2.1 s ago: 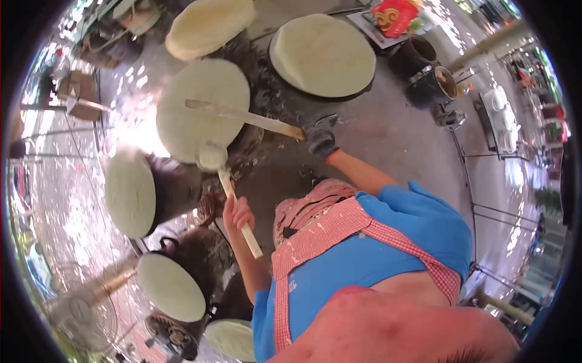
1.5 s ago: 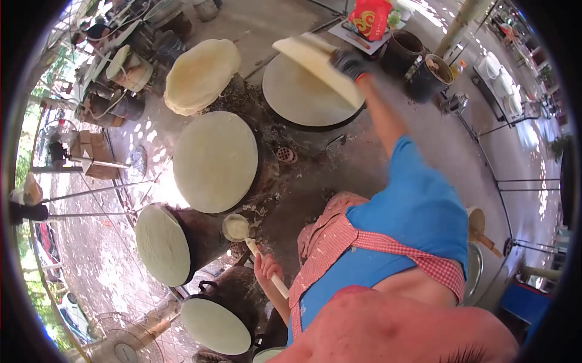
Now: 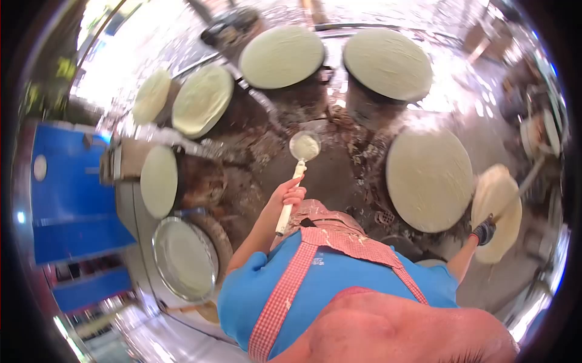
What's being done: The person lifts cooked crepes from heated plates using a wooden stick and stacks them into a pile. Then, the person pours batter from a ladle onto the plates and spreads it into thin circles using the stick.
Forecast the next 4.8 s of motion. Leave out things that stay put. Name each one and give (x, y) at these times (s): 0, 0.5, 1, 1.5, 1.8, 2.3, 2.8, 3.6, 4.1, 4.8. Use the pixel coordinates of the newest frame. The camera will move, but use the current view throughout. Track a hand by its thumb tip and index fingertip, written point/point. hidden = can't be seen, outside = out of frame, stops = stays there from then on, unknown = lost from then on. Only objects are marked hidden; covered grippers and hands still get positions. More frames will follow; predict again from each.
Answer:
long flat wooden stick: (517, 195) (229, 93) (211, 53) (186, 59) (136, 90) (128, 103) (122, 112) (137, 171) (178, 249) (127, 257)
metal ladle with pale handle: (297, 177) (209, 205) (188, 210) (183, 208) (179, 225) (174, 225) (164, 211) (169, 230) (208, 267) (128, 296)
thin round crepe: (202, 100) (202, 100) (202, 100) (194, 102) (168, 112) (159, 85) (135, 80) (155, 97) stops
left hand: (296, 177)/(299, 177) (211, 210)/(211, 207) (190, 215)/(189, 207) (185, 214)/(184, 205) (182, 229)/(180, 222) (176, 227)/(173, 221) (166, 213)/(164, 207) (169, 233)/(169, 227) (207, 263)/(209, 263) (126, 294)/(126, 294)
right hand: (490, 213)/(488, 222) (259, 114)/(269, 109) (224, 77)/(234, 76) (207, 70)/(214, 65) (157, 87)/(164, 82) (130, 68)/(136, 64) (126, 96)/(125, 95) (150, 149)/(151, 145) (168, 229)/(169, 227) (137, 236)/(134, 231)

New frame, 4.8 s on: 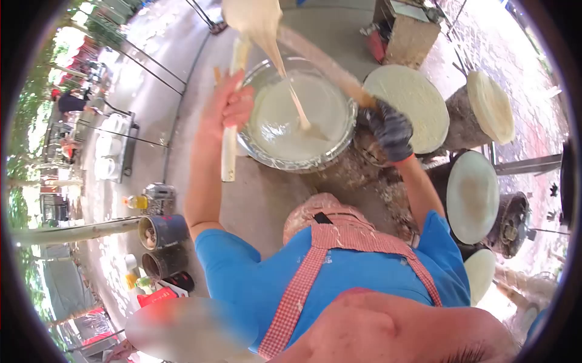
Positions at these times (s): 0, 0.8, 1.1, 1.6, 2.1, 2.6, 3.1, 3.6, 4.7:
long flat wooden stick: (323, 64) (413, 154) (448, 247) (484, 228) (489, 202) (484, 212) (484, 199) (476, 190) (474, 179)
metal ladle with pale handle: (236, 77) (391, 127) (456, 206) (486, 180) (488, 167) (430, 166) (438, 170) (426, 180) (395, 186)
left hand: (242, 73)/(242, 72) (384, 132)/(378, 142) (455, 199)/(460, 208) (476, 185)/(485, 179) (481, 173)/(493, 164) (421, 172)/(431, 161) (427, 177)/(440, 164) (417, 198)/(421, 179) (392, 204)/(389, 184)
right hand: (369, 112)/(376, 102) (414, 214)/(417, 208) (427, 290)/(430, 290) (465, 255)/(468, 252) (473, 220)/(475, 219) (473, 228)/(474, 229) (472, 221)/(473, 220) (473, 226)/(475, 221) (483, 214)/(481, 214)

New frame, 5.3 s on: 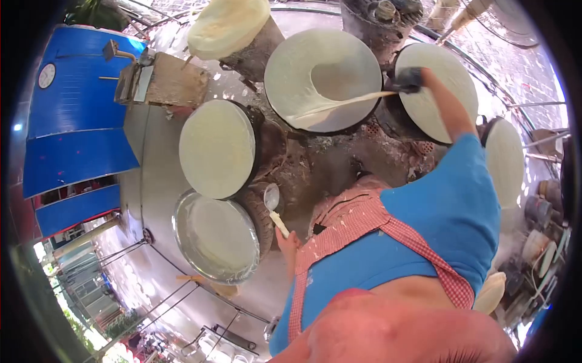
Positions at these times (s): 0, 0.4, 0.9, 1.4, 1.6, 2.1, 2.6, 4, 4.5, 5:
long flat wooden stick: (341, 103) (328, 144) (309, 138) (345, 115) (356, 112) (354, 117) (320, 95) (354, 116) (336, 112) (266, 144)
metal ladle with pale handle: (277, 221) (265, 232) (255, 246) (266, 239) (273, 231) (286, 213) (287, 214) (310, 123) (295, 192) (249, 258)
left hand: (294, 232)/(276, 223) (276, 244)/(263, 230) (262, 259)/(262, 264) (273, 254)/(272, 256) (280, 245)/(278, 245) (294, 225)/(291, 228) (291, 226)/(289, 233) (319, 122)/(312, 121) (293, 190)/(296, 189) (251, 262)/(251, 258)
right hand: (398, 89)/(398, 90) (362, 174)/(359, 169) (342, 172)/(341, 167) (367, 152)/(368, 148) (366, 146)/(367, 137) (379, 150)/(376, 144) (357, 117)/(359, 112) (381, 149)/(380, 140) (381, 170)/(384, 158) (313, 162)/(314, 155)

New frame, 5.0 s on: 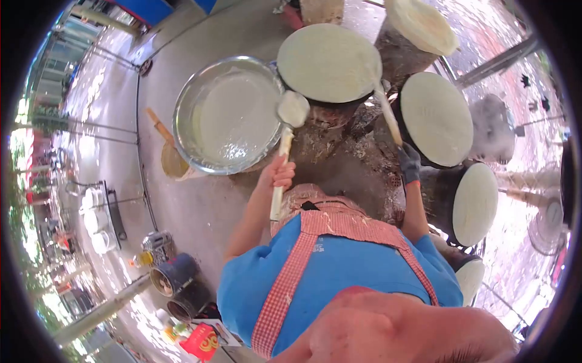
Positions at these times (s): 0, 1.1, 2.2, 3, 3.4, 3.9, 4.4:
long flat wooden stick: (384, 102) (213, 72) (346, 306) outside (269, 362) (255, 356) (290, 362)
metal ladle with pale handle: (285, 150) (139, 93) (379, 299) outside outside (335, 349) (336, 348)
left hand: (282, 155)/(288, 152) (139, 90)/(142, 92) (380, 295)/(378, 304) outside outside (337, 343)/(336, 352) (336, 341)/(338, 350)
right hand: (398, 147)/(399, 145) (244, 111)/(252, 101) (301, 321)/(300, 323) (257, 346)/(256, 350) (258, 349)/(257, 348) (257, 346)/(259, 344) (273, 349)/(271, 349)

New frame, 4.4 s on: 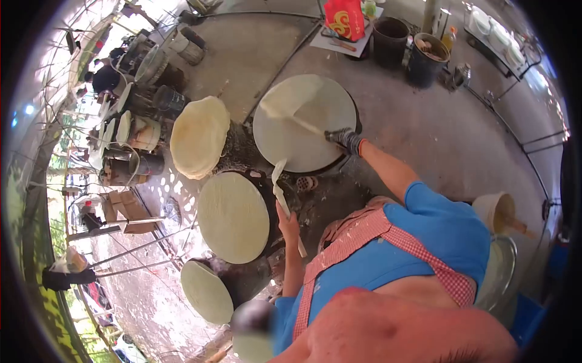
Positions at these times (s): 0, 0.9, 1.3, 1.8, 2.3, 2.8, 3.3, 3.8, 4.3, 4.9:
long flat wooden stick: (298, 122) (305, 103) (298, 115) (271, 121) (290, 144) (345, 161) (319, 173) (341, 142) (343, 107) (328, 115)
metal ladle with pale handle: (282, 201) (307, 234) (309, 242) (316, 252) (323, 262) (317, 277) (314, 287) (318, 277) (328, 258) (325, 253)
left hand: (293, 213)/(277, 200) (324, 240)/(308, 235) (325, 246)/(314, 242) (329, 254)/(322, 252) (336, 265)/(331, 266) (324, 280)/(323, 283) (324, 298)/(317, 283) (326, 287)/(326, 276) (333, 266)/(332, 256) (336, 261)/(333, 252)
right hand: (337, 128)/(336, 122) (332, 98)/(331, 101) (330, 103)/(332, 107) (311, 101)/(311, 101) (325, 104)/(322, 105) (381, 179)/(376, 174) (355, 187)/(353, 177) (370, 165)/(368, 158) (366, 134)/(367, 132) (347, 120)/(345, 118)

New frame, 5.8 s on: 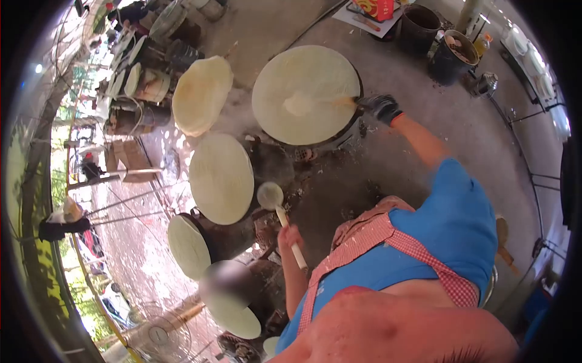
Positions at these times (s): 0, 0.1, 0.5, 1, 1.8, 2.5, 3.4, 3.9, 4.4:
long flat wooden stick: (329, 103) (343, 85) (332, 120) (271, 172) (317, 333) (353, 340) (399, 331) outside hidden
metal ladle with pale handle: (284, 221) (277, 205) (301, 145) (271, 228) (378, 315) (391, 316) (424, 290) (404, 315) (391, 337)
thin round crepe: hidden hidden hidden hidden (385, 354) (385, 354) (385, 354) outside outside
left hand: (284, 226)/(287, 216) (278, 208)/(280, 203) (304, 142)/(301, 144) (269, 226)/(268, 221) (379, 313)/(376, 313) (393, 313)/(388, 318) (424, 285)/(421, 291) (402, 313)/(401, 311) (389, 334)/(387, 334)
right hand: (359, 106)/(358, 102) (367, 105)/(366, 100) (372, 143)/(370, 134) (331, 183)/(321, 171) (310, 308)/(307, 306) (322, 333)/(320, 337) (369, 352)/(374, 353) outside outside

